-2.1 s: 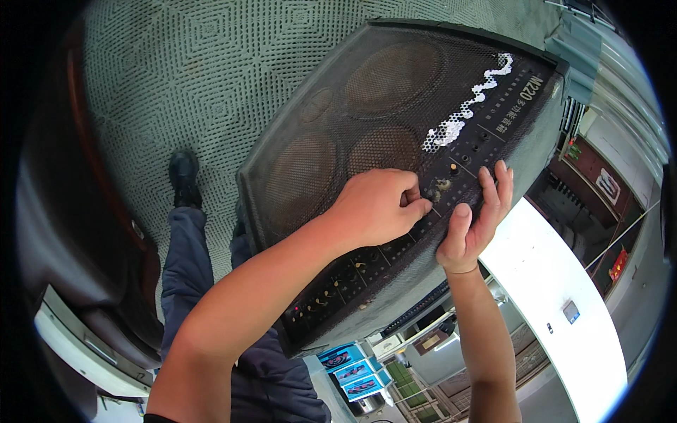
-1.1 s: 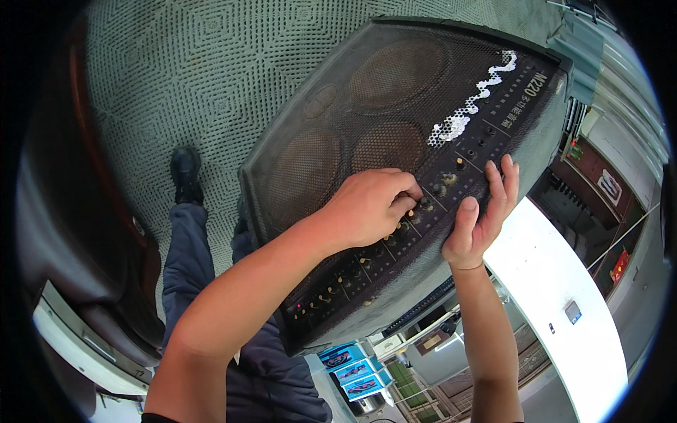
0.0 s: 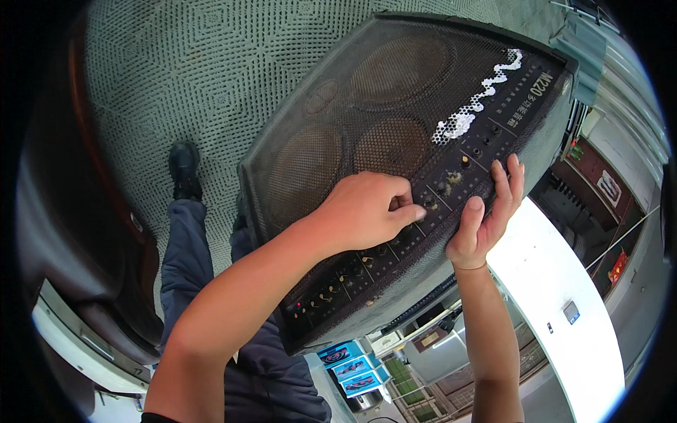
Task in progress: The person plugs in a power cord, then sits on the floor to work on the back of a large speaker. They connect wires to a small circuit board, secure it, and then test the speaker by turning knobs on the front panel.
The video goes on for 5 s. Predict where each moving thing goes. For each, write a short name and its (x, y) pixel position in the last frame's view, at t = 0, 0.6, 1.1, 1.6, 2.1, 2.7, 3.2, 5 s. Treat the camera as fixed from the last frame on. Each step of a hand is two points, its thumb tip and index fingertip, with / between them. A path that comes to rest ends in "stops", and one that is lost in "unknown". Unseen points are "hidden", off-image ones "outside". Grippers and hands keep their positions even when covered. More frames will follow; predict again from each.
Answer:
left hand: (411, 214)/(402, 207) (407, 216)/(409, 205) (393, 213)/(395, 205) (394, 228)/(385, 214) (409, 248)/(395, 228) (373, 237)/(372, 227) (417, 167)/(419, 149) (618, 137)/(616, 148)

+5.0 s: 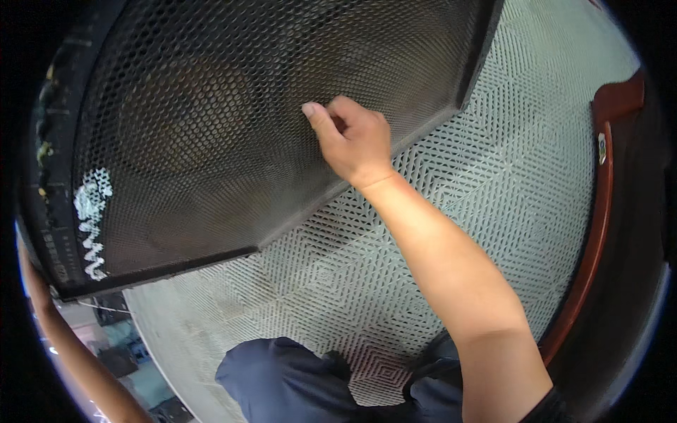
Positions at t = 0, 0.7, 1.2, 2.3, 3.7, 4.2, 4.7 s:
right hand: (309, 112)/(328, 131) (294, 93)/(308, 124) (280, 80)/(308, 113) (239, 246)/(246, 216) outside (122, 24)/(111, 7) unknown

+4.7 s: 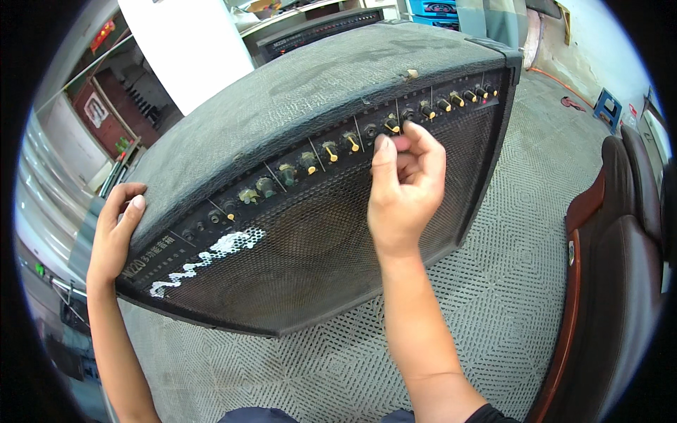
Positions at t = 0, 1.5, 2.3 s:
left hand: (139, 199)/(140, 192) (136, 199)/(139, 192) outside
right hand: (378, 140)/(402, 126) (418, 120)/(425, 108) (338, 126)/(341, 83)

